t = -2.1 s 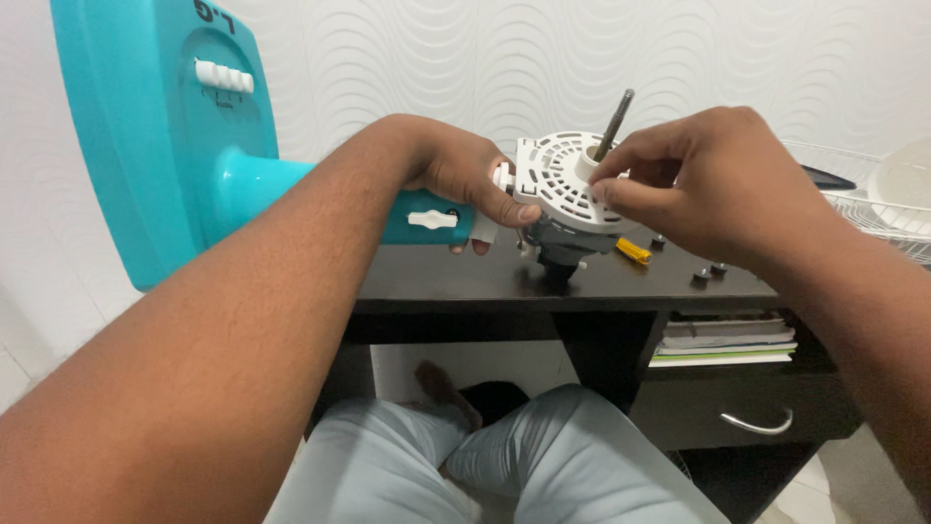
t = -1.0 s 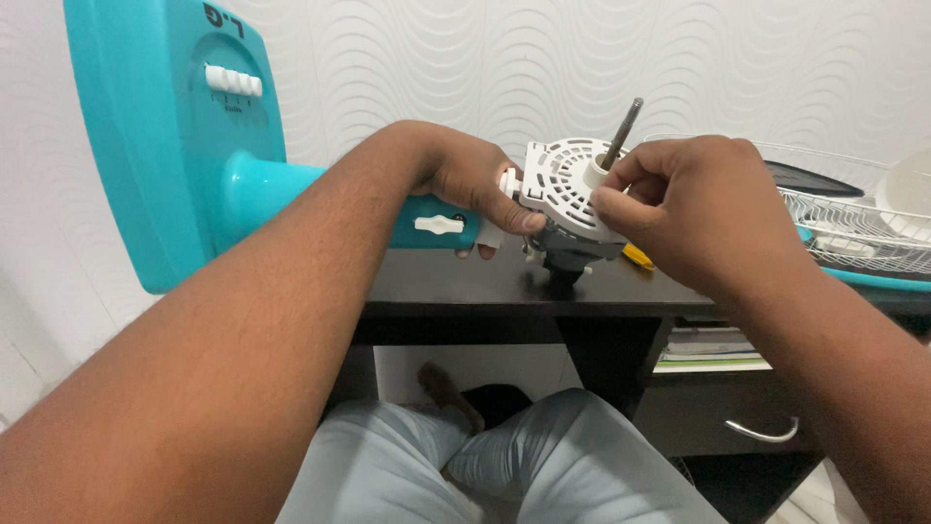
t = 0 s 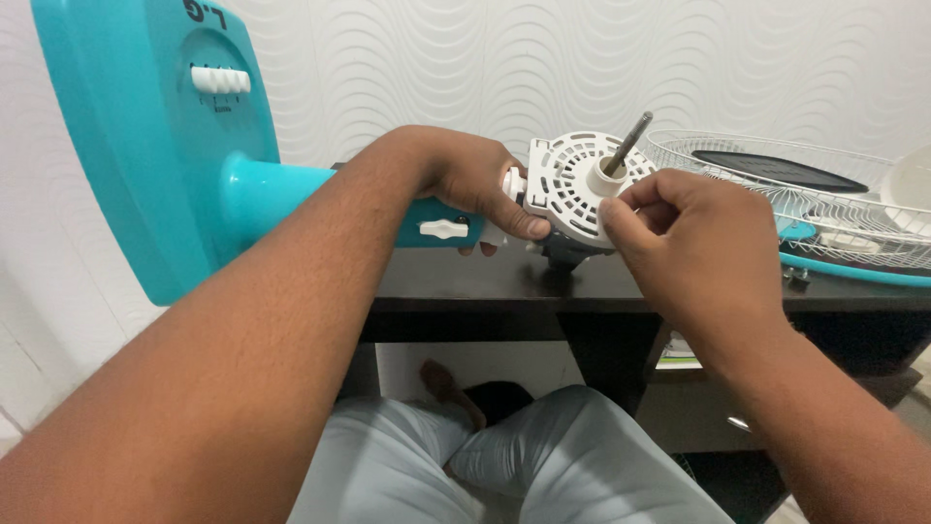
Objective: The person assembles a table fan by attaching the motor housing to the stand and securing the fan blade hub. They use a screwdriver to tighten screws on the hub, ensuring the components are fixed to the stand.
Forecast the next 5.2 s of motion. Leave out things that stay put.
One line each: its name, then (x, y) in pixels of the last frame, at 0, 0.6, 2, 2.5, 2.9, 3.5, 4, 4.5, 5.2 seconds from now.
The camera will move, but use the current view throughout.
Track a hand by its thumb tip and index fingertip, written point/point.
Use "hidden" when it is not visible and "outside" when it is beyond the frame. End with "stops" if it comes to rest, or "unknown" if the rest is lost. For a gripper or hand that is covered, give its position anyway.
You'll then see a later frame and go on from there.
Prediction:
yellow screwdriver: (638, 253) (638, 253) (638, 253) (638, 253) (638, 253) (638, 253) (638, 253) (626, 241) (716, 243)
small metal screw: hidden hidden hidden (602, 211) (602, 212) (600, 211) (599, 209) (590, 214) (580, 219)
left hand: (547, 244)/(515, 224) (547, 255)/(522, 225) (549, 252)/(523, 227) (545, 255)/(516, 223) (542, 256)/(517, 226) (541, 254)/(515, 224) (525, 257)/(516, 231) (511, 255)/(505, 227) (497, 244)/(500, 224)
right hand: (612, 213)/(625, 215) (606, 214)/(619, 218) (611, 220)/(629, 224) (582, 254)/(606, 207) (607, 228)/(610, 215) (603, 217)/(626, 222) (683, 199)/(697, 190) (623, 254)/(639, 244) (722, 242)/(739, 229)

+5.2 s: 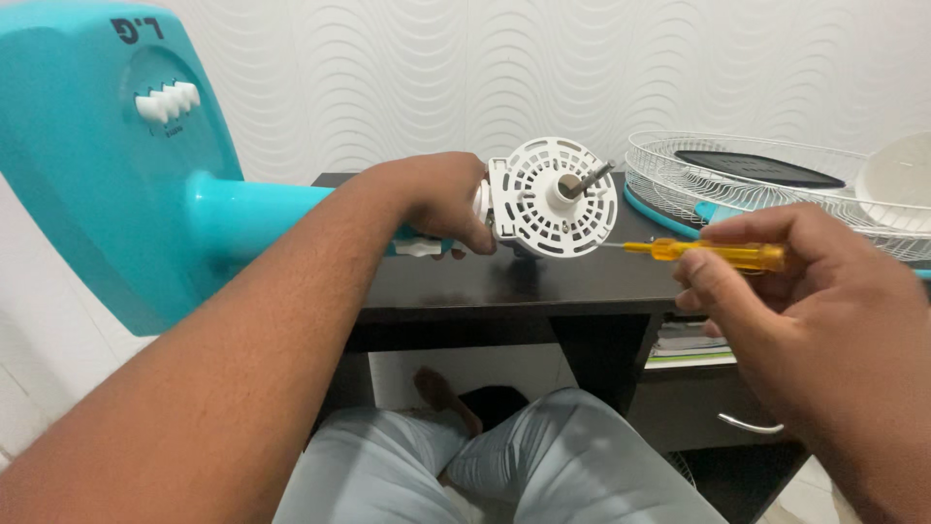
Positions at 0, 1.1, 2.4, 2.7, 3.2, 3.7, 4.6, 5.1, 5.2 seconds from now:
turquoise table fan body with white motor cover: (259, 218) (262, 217) (260, 221) (262, 220) (269, 228) (272, 230) (277, 238) stops
yellow screwdriver: (698, 252) (659, 239) (626, 245) (643, 261) (627, 267) (635, 272) (609, 302) stops
left hand: (482, 254)/(485, 233) (483, 260)/(490, 238) (481, 262)/(492, 239) (483, 261)/(492, 242) (499, 269)/(507, 246) (499, 270)/(505, 246) (500, 284)/(512, 223) (509, 285)/(516, 224) (511, 285)/(515, 225)
right hand: (704, 251)/(722, 237) (668, 266)/(666, 233) (643, 244)/(674, 250) (644, 282)/(672, 250) (643, 255)/(660, 307) (663, 244)/(693, 257) (623, 294)/(620, 335) (617, 330)/(641, 331) (611, 308)/(620, 314)

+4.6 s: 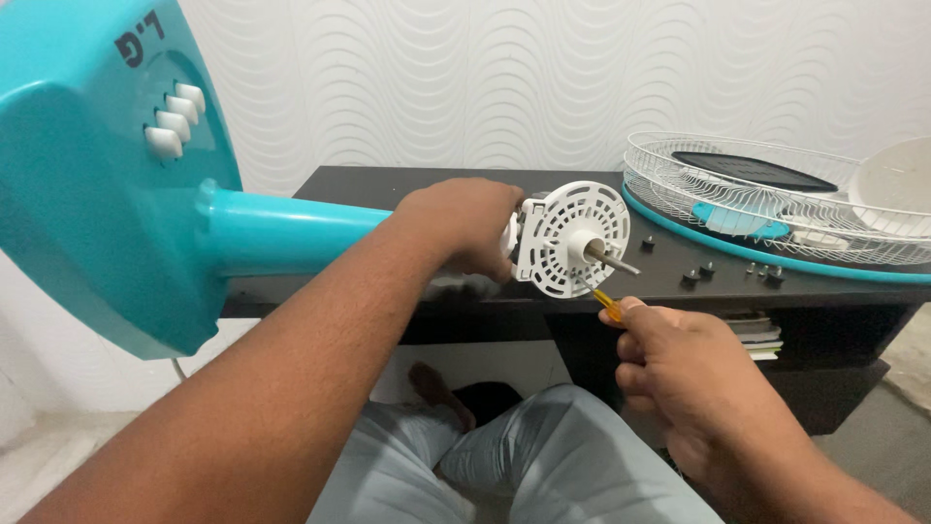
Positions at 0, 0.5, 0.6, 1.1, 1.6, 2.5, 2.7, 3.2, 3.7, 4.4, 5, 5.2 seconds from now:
turquoise table fan body with white motor cover: (279, 236) (282, 235) (281, 240) (288, 240) (288, 247) stops
yellow screwdriver: (608, 304) (611, 307) (611, 302) (624, 311) (618, 314) (614, 304) (608, 306) (614, 315) (607, 301) (604, 300) (622, 320) (609, 306)
right hand: (621, 297)/(617, 337) (615, 332)/(638, 333) (610, 311)/(619, 317) (628, 309)/(632, 321) (644, 301)/(621, 317) (631, 311)/(631, 324) (620, 328)/(633, 332) (612, 322)/(614, 326) (621, 294)/(599, 314) (607, 312)/(614, 310) (619, 304)/(608, 325) (609, 322)/(625, 316)

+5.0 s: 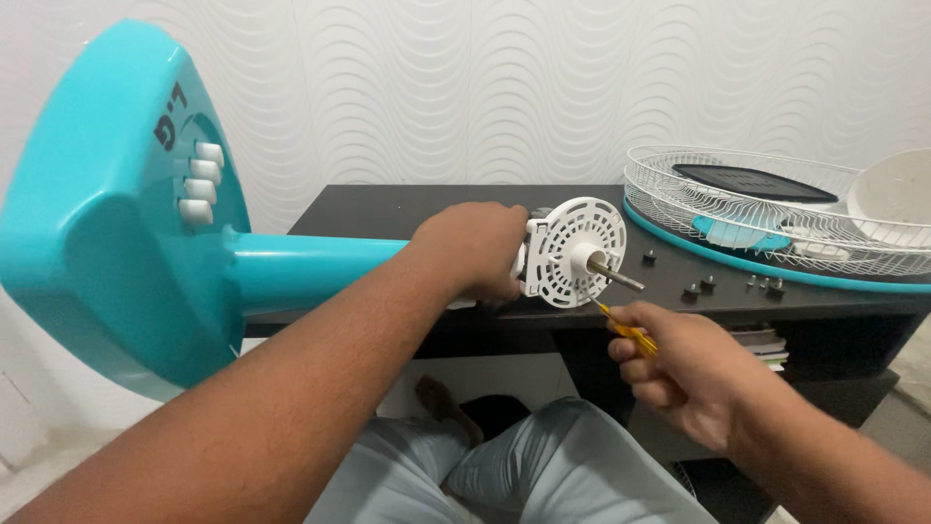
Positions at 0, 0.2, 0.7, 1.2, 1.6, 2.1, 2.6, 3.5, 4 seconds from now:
turquoise table fan body with white motor cover: (295, 271) (296, 269) (294, 278) (298, 261) (294, 246) stops
yellow screwdriver: (624, 327) (610, 315) (601, 303) (597, 315) (701, 308) (650, 267) (643, 265) (643, 267) (638, 271)
left hand: (512, 295)/(511, 241) (511, 295)/(512, 241) (512, 290)/(506, 245) (513, 290)/(507, 245) (486, 297)/(490, 279) (476, 311)/(485, 304) (478, 309)/(489, 297) stops
right hand: (620, 312)/(610, 333) (611, 331)/(626, 324) (616, 306)/(607, 325) (617, 314)/(596, 324) (674, 320)/(662, 330) (628, 272)/(623, 297) (621, 280)/(615, 293) (623, 286)/(619, 259) (617, 294)/(616, 251)

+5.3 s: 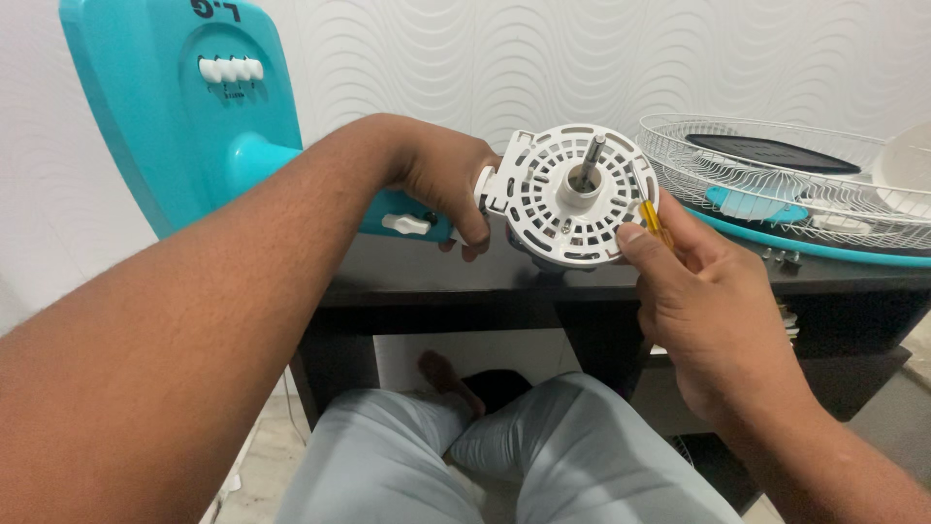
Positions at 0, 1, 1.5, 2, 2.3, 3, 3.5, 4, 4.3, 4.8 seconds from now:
turquoise table fan body with white motor cover: (271, 160) (268, 154) (265, 157) (266, 157) (265, 157) (267, 157) (265, 156) (265, 178) stops
yellow screwdriver: (650, 217) (653, 207) (651, 212) (655, 213) (662, 219) (669, 222) (637, 362) (757, 229) (697, 263) (701, 236)
small metal screw: (564, 226) (569, 225) (566, 227) (568, 228) (566, 228) (570, 226) (572, 220) (578, 223) (590, 224) (594, 224)
left hand: (470, 250)/(492, 233) (472, 246)/(492, 234) (472, 250)/(495, 239) (473, 251)/(496, 235) (471, 250)/(496, 235) (472, 249)/(497, 232) (472, 246)/(490, 235) (483, 249)/(500, 230) (492, 248)/(510, 225) (488, 249)/(505, 220)
right hand: (626, 233)/(626, 189) (628, 222)/(628, 183) (629, 228)/(628, 188) (629, 230)/(629, 190) (629, 240)/(649, 199) (652, 233)/(650, 203) (662, 357)/(621, 353) (784, 260)/(781, 255) (670, 269)/(686, 247) (665, 236)/(693, 234)

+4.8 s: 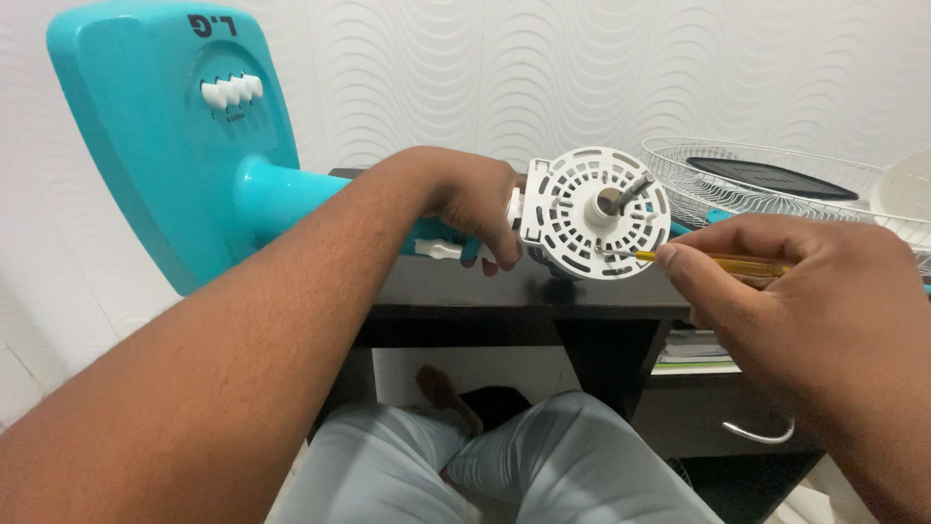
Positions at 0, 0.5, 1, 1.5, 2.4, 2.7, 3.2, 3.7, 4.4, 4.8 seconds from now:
yellow screwdriver: (706, 262) (706, 262) (662, 255) (673, 257) (703, 249) (700, 248) (679, 251) (697, 246) (681, 246) (711, 248)
right hand: (671, 261)/(697, 259) (672, 270)/(696, 255) (670, 249)/(720, 295) (633, 268)/(644, 249) (674, 254)/(681, 268) (667, 272)/(665, 259) (676, 283)/(643, 246) (657, 258)/(683, 272) (660, 279)/(665, 251) (667, 248)/(693, 277)

